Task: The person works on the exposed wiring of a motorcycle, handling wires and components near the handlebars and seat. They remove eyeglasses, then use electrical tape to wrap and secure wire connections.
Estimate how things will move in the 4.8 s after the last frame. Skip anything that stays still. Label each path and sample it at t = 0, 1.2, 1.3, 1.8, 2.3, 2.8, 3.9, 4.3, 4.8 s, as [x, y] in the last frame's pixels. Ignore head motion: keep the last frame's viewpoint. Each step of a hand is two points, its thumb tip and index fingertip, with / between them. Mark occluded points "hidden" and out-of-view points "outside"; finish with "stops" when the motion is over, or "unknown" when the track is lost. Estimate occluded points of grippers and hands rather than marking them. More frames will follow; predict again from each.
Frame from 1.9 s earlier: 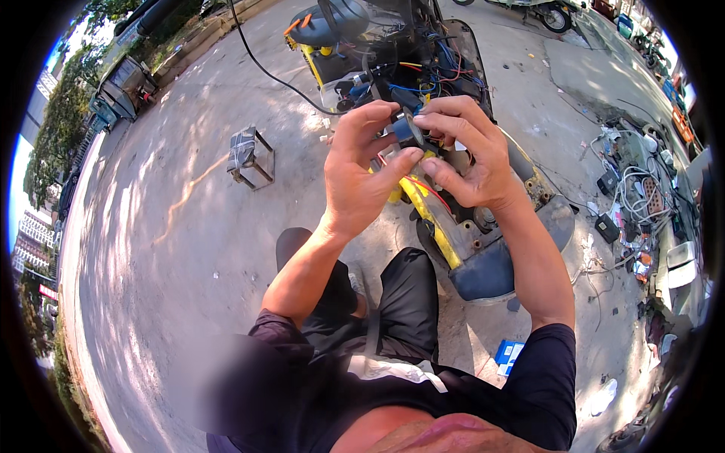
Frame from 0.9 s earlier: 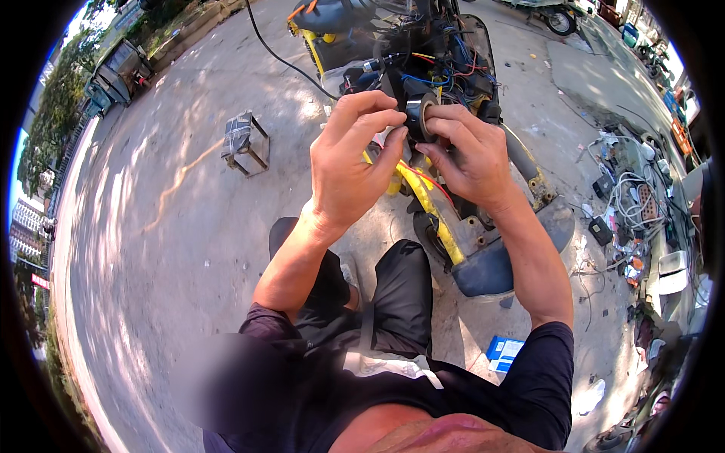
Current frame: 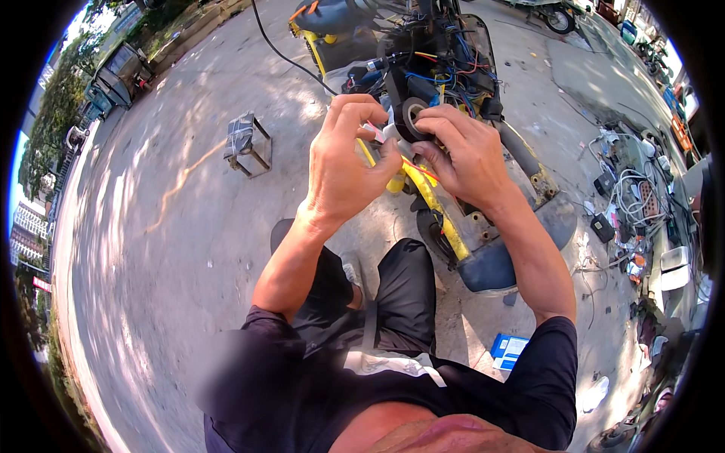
roll of black electrical tape: [413, 119] [427, 109] [424, 112] [427, 108] [432, 100] [435, 98] [518, 228] stops
short strip of black tape: hidden hidden hidden hidden hidden hidden [367, 126] [409, 35] outside
left hand: [390, 141]/[386, 123] [399, 125]/[403, 107] [398, 126]/[400, 114] [398, 154]/[399, 144] [425, 138]/[391, 120] [417, 127]/[427, 111] [364, 140]/[362, 128] [395, 43]/[399, 29] outside
right hand: [417, 150]/[423, 127] [431, 143]/[436, 118] [429, 145]/[434, 122] [431, 137]/[441, 117] [434, 127]/[443, 108] [440, 123]/[446, 110] [518, 248]/[521, 232] [536, 77]/[537, 69] [462, 27]/[459, 25]

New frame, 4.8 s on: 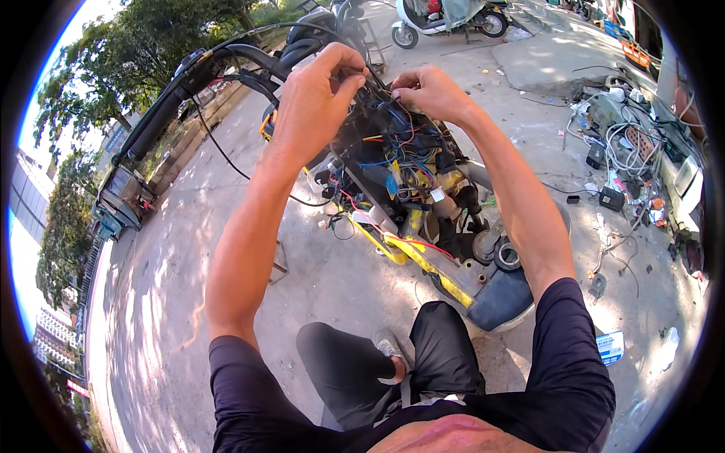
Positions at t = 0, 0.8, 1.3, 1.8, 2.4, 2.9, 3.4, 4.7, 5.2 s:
short strip of black tape: [366, 72] [377, 74] [380, 64] [373, 70] [371, 63] [379, 64] [380, 68] hidden [384, 62]
thin spliced wires: [387, 92] [382, 85] [385, 83] [378, 77] [379, 78] [381, 75] [382, 75] [380, 78] [377, 78]
left hand: [360, 79]/[358, 67] [374, 79]/[374, 67] [380, 76]/[379, 58] [368, 65]/[364, 50] [373, 74]/[371, 58] [374, 66]/[374, 52] [372, 66]/[377, 59] [375, 70]/[376, 67] [374, 71]/[385, 53]
right hand: [395, 94]/[394, 92] [388, 90]/[387, 93] [387, 86]/[386, 89] [381, 84]/[378, 84] [383, 82]/[380, 84] [388, 81]/[385, 82] [388, 81]/[386, 81] [386, 78]/[385, 82] [379, 80]/[382, 81]

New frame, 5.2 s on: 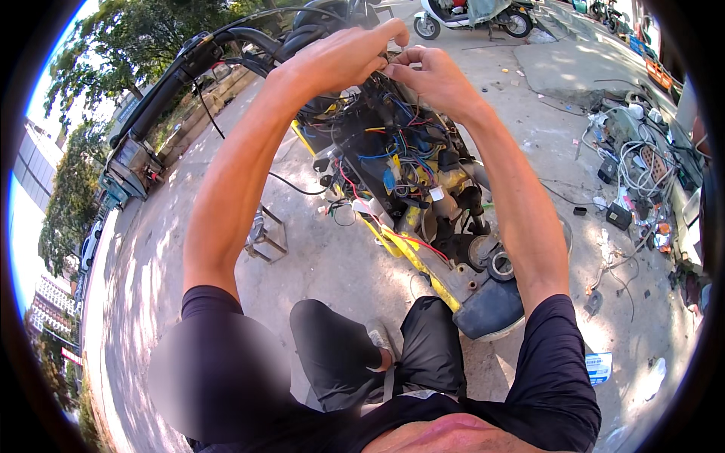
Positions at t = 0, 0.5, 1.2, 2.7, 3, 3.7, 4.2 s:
short strip of black tape: [392, 52] [393, 52] [388, 63] [378, 59] [376, 70] [385, 63] [381, 59]
left hand: [381, 61]/[394, 43] [383, 55]/[379, 48] [382, 64]/[385, 57] [371, 67]/[371, 62] [366, 78]/[368, 62] [378, 64]/[375, 54] [375, 52]/[369, 54]

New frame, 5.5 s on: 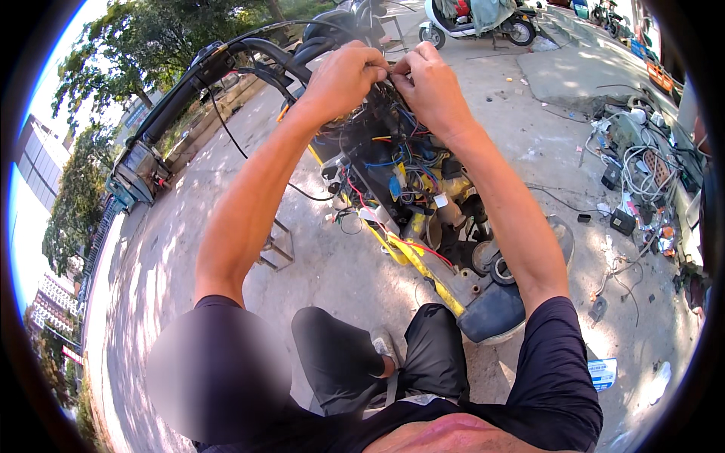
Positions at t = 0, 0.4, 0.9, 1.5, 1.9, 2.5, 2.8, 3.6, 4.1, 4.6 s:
thin spliced wires: [390, 76] [386, 78] [389, 78] [390, 76] [386, 74] [384, 84] [385, 80] [383, 84] [380, 88] [383, 82]
left hand: [378, 74]/[380, 68] [377, 88]/[377, 73] [384, 73]/[380, 62] [378, 68]/[376, 65] [379, 68]/[377, 62] [374, 83]/[375, 76] [378, 86]/[375, 77] [366, 82]/[367, 76] [368, 85]/[367, 78] [373, 77]/[377, 68]
right hand: [395, 75]/[400, 71] [396, 75]/[395, 72] [395, 77]/[394, 74] [397, 79]/[392, 73] [392, 76]/[393, 72] [388, 88]/[392, 83] [390, 82]/[396, 79] [387, 72]/[383, 87] [382, 84]/[380, 89] [385, 81]/[382, 86]

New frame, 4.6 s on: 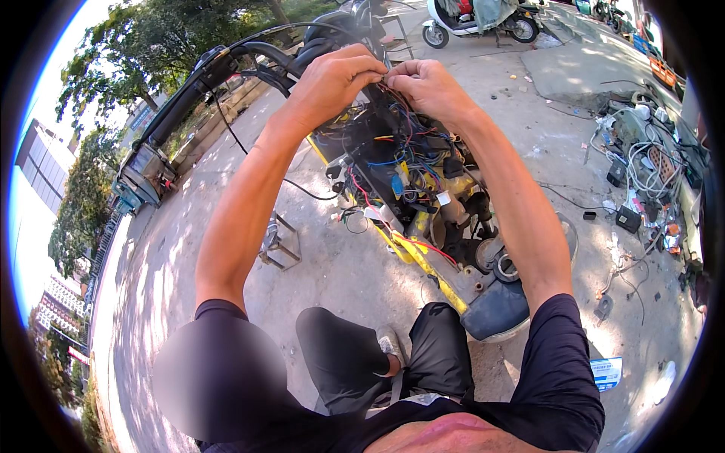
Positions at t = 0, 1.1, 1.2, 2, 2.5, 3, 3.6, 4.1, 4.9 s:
roll of black electrical tape: [506, 270] [506, 270] [506, 270] [506, 270] [471, 242] [435, 241] [441, 245] stops
left hand: [374, 78]/[378, 68] [379, 79]/[389, 65] [378, 78]/[388, 61] [376, 238]/[374, 229] [446, 270]/[446, 253] [438, 261]/[430, 243] [439, 261]/[435, 248] [437, 260]/[435, 245] [430, 259]/[428, 248]
right hand: [386, 81]/[384, 86] [397, 85]/[395, 71] [400, 79]/[397, 63] [539, 268]/[524, 250] [481, 261]/[482, 244] [448, 263]/[452, 246] [447, 262]/[450, 247] stops

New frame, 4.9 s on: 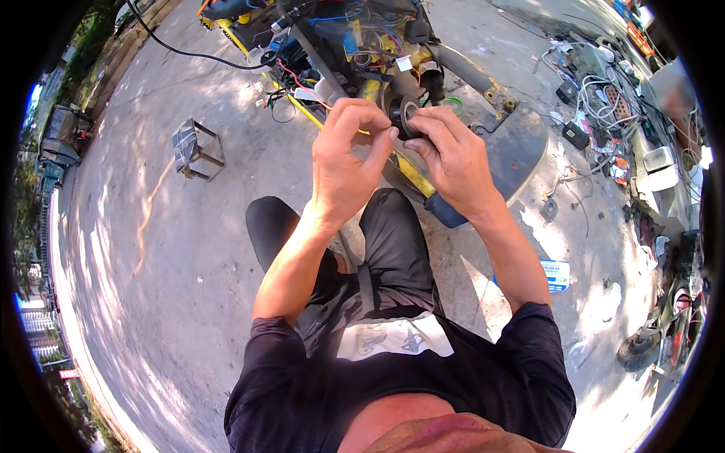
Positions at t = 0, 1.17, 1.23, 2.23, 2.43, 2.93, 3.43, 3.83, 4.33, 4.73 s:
roll of black electrical tape: [408, 119] [402, 123] [401, 123] [414, 115] [419, 112] [421, 108] [429, 102] [440, 94] [449, 93] [458, 91]
left hand: [390, 133]/[388, 120] [376, 136]/[376, 118] [380, 137]/[381, 120] [367, 160]/[372, 151] [382, 155]/[372, 142] [405, 140]/[393, 109] [399, 136]/[409, 115] [411, 137]/[401, 97] [429, 140]/[412, 104] [433, 129]/[438, 118]
right hand: [407, 144]/[415, 125] [407, 148]/[412, 129] [407, 147]/[411, 128] [413, 137]/[418, 118] [415, 134]/[421, 116] [417, 131]/[425, 115] [418, 131]/[428, 113] [430, 123]/[443, 105] [440, 116]/[455, 100] [449, 113]/[464, 99]

